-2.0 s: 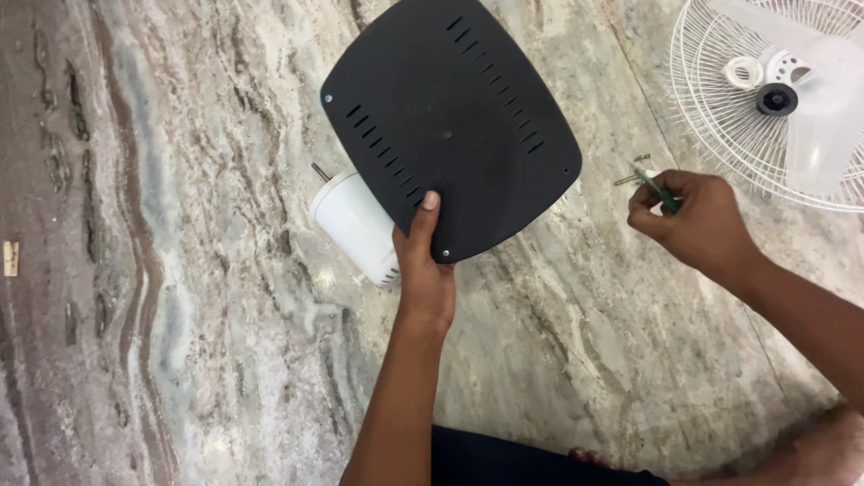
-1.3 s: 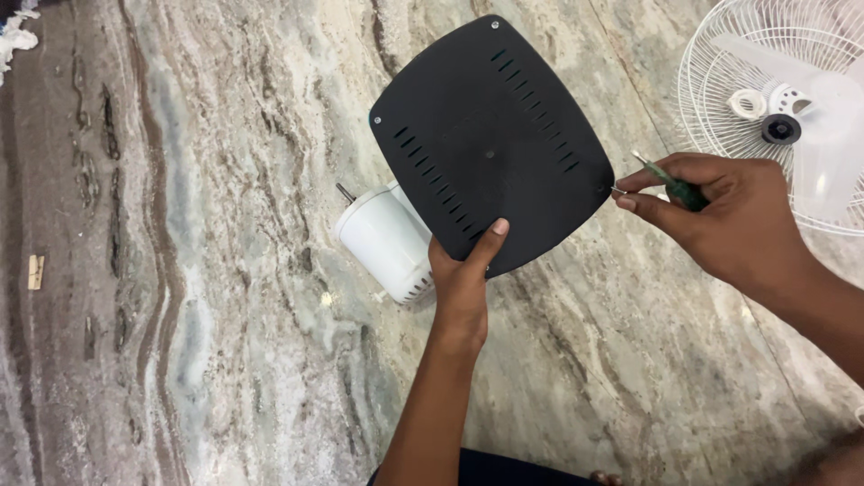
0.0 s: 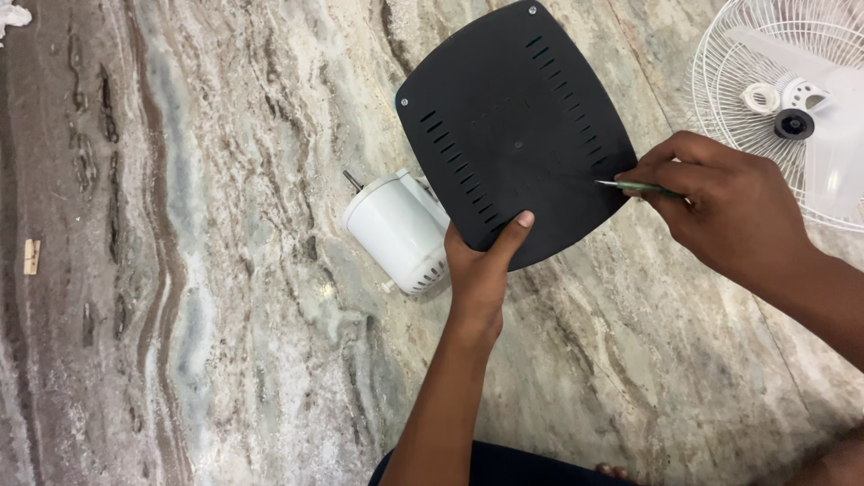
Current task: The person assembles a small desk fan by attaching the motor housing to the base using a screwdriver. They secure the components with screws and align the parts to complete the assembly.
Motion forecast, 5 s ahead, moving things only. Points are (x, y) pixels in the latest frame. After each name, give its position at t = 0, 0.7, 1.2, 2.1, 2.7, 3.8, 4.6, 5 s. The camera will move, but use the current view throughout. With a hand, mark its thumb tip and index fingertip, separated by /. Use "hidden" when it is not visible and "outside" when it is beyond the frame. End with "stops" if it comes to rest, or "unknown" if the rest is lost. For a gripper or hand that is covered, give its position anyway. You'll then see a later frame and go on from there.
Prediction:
green screwdriver: (645, 189) (661, 171) (686, 178) (703, 185) (694, 184) (647, 181) (649, 182) (642, 179)
right hand: (639, 199)/(634, 186) (630, 203)/(641, 185) (674, 192)/(675, 166) (682, 200)/(684, 180) (672, 194)/(678, 175) (662, 192)/(672, 184) (657, 202)/(675, 179) (656, 199)/(694, 187)

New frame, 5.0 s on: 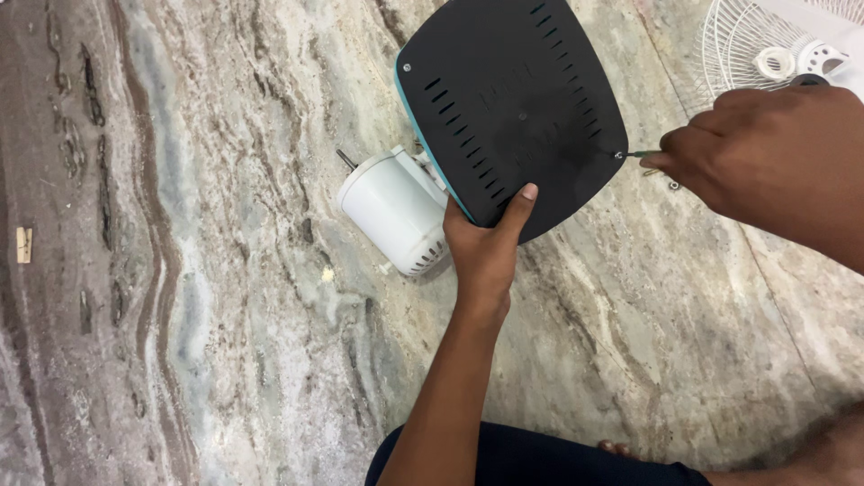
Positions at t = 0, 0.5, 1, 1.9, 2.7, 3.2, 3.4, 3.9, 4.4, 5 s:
right hand: (663, 175)/(703, 162) (674, 163)/(694, 151) (667, 177)/(685, 148) (663, 165)/(681, 152) (650, 175)/(677, 158) (653, 173)/(672, 156) (657, 179)/(703, 167) (652, 172)/(673, 156) (657, 176)/(667, 159) (646, 175)/(682, 165)

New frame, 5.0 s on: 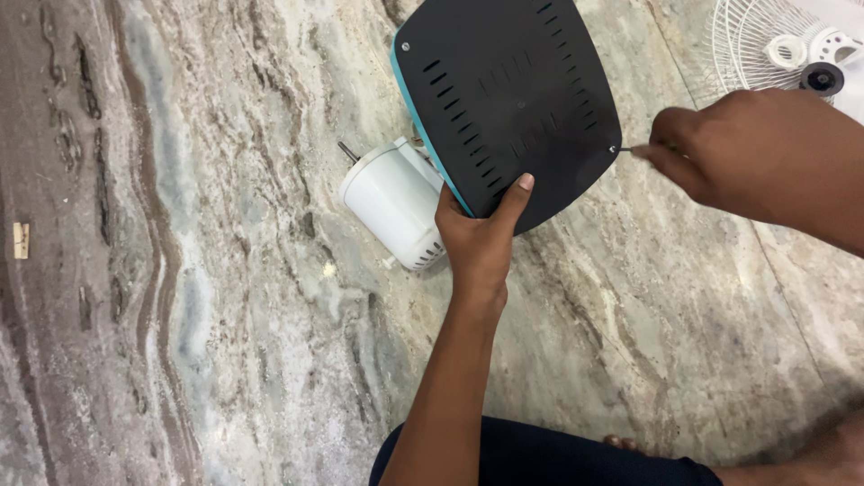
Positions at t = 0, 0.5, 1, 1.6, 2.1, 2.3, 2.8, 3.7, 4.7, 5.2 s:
teal fan base with black bottom: (508, 104) (507, 105) (510, 105) (512, 107) (516, 109) (516, 110) (523, 115) (508, 117) (477, 112) (479, 109)
green screwdriver: (637, 150) (635, 150) (639, 155) (638, 164) (635, 164) (633, 168) (651, 177) (688, 201) (629, 203) (631, 200)
small silver screw: (613, 150) (612, 148) (613, 155) (612, 162) (614, 165) (612, 166) (609, 177) (558, 225) (572, 195) (572, 191)
left hand: (527, 179)/(490, 151) (526, 177)/(490, 149) (528, 182)/(492, 157) (529, 184)/(492, 154) (529, 186)/(498, 159) (528, 185)/(499, 154) (534, 192)/(498, 161) (441, 184)/(438, 166) (511, 185)/(475, 164) (513, 180)/(478, 163)
right hand: (650, 164)/(688, 153) (653, 167)/(694, 161) (668, 169)/(679, 150) (654, 177)/(686, 178) (688, 171)/(671, 152) (666, 181)/(679, 168) (640, 188)/(657, 184) (670, 216)/(681, 196) (637, 231)/(630, 195) (635, 230)/(629, 193)

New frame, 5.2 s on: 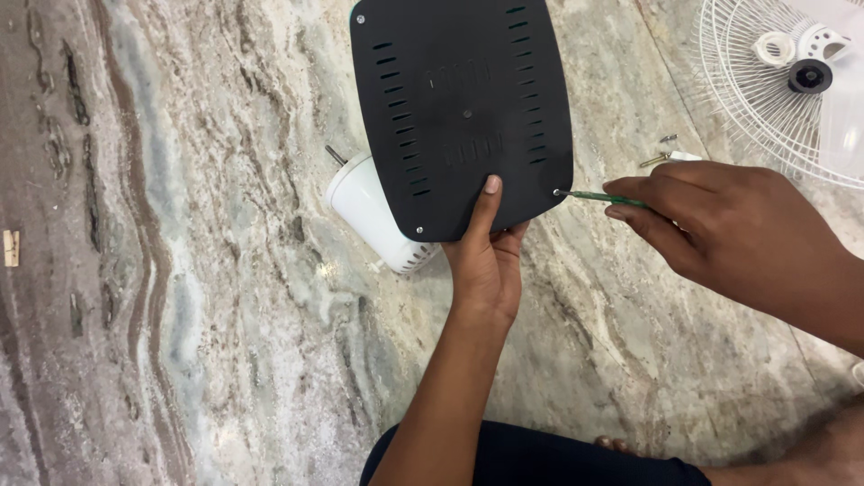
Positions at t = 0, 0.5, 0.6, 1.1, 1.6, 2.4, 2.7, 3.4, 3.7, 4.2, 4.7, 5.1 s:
teal fan base with black bottom: (463, 111) (464, 111) (465, 111) (466, 112) (468, 112) (477, 113) (486, 112) (502, 111) (496, 108) (489, 109) (484, 103) (481, 97)
green screwdriver: (614, 200) (613, 196) (613, 195) (615, 193) (620, 193) (585, 195) (584, 199) (610, 203) (576, 204) (611, 203) (573, 200) (561, 200)
left hand: (496, 182)/(464, 164) (496, 181)/(461, 160) (497, 181)/(460, 161) (497, 179)/(465, 158) (499, 179)/(464, 158) (509, 181)/(470, 155) (511, 180)/(470, 155) (519, 182)/(489, 158) (513, 180)/(479, 157) (507, 182)/(480, 162) (503, 176)/(475, 156) (499, 175)/(472, 156)
right hand: (618, 230)/(612, 193) (613, 225)/(619, 192) (616, 223)/(620, 191) (621, 213)/(623, 189) (619, 212)/(627, 192) (646, 215)/(620, 189) (642, 220)/(624, 200) (609, 228)/(616, 191) (629, 220)/(593, 195) (589, 204)/(594, 213) (599, 225)/(584, 196) (622, 221)/(572, 194)

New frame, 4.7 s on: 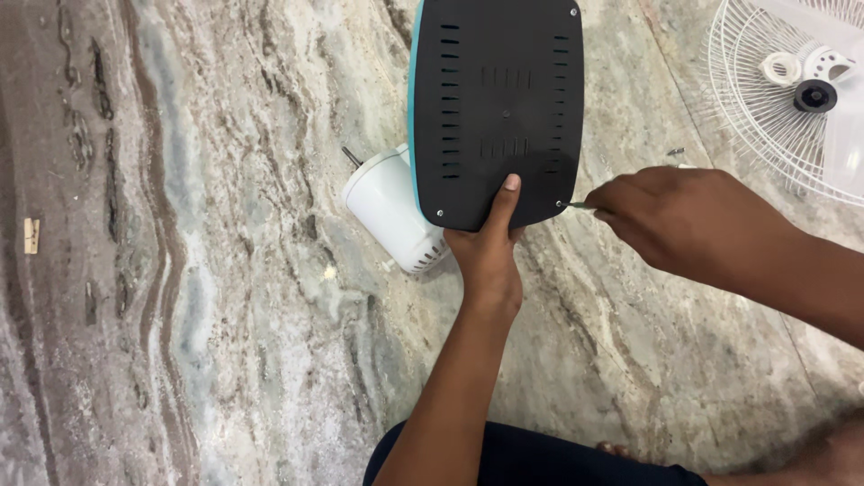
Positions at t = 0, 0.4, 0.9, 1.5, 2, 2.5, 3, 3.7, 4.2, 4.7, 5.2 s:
teal fan base with black bottom: (497, 109) (495, 104) (494, 103) (494, 101) (480, 98) (484, 100) (485, 101) (484, 99) (469, 102) (489, 107) (483, 103)
green screwdriver: (582, 205) (570, 205) (605, 205) (610, 203) (605, 202) (576, 199) (572, 202) (572, 203) (609, 186) (635, 160) (681, 120)
small silver screw: (559, 204) (556, 202) (554, 201) (554, 201) (550, 196) (552, 197) (550, 199) (546, 198) (545, 192) (559, 194) (553, 196)
left hand: (515, 180)/(486, 161) (511, 179)/(484, 161) (509, 177)/(486, 162) (508, 176)/(483, 162) (498, 172)/(474, 158) (503, 173)/(475, 159) (502, 174)/(476, 162) (496, 170)/(476, 161) (486, 174)/(455, 160) (505, 178)/(470, 167) (494, 172)/(464, 161)
right hand: (607, 230)/(593, 201) (629, 227)/(581, 199) (583, 216)/(582, 204) (598, 217)/(607, 195) (606, 227)/(600, 200) (622, 224)/(613, 198) (618, 215)/(578, 194) (579, 214)/(579, 204) (600, 198)/(587, 186) (639, 172)/(622, 165) (708, 134)/(690, 136)

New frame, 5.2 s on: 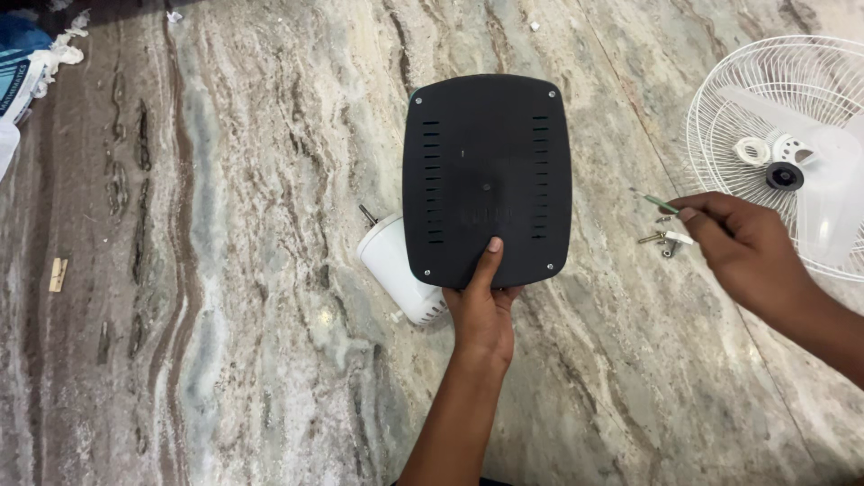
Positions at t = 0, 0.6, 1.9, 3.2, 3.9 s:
teal fan base with black bottom: (487, 182) (531, 187) (585, 217) (608, 216) (588, 236)
green screwdriver: (663, 204) (723, 209) (651, 226) (693, 204) (668, 244)
white fan motor housing: (396, 270) (396, 270) (396, 270) (380, 253) (400, 252)
small silver screw: (549, 266) (553, 287) hidden hidden hidden
left hand: (496, 243)/(469, 230) (533, 251)/(501, 223) (614, 310)/(576, 248) (349, 261)/(365, 232) (395, 254)/(353, 222)
right hand: (687, 217)/(672, 217) (743, 218)/(725, 222) (625, 240)/(635, 228) (680, 214)/(663, 223) (649, 252)/(657, 250)

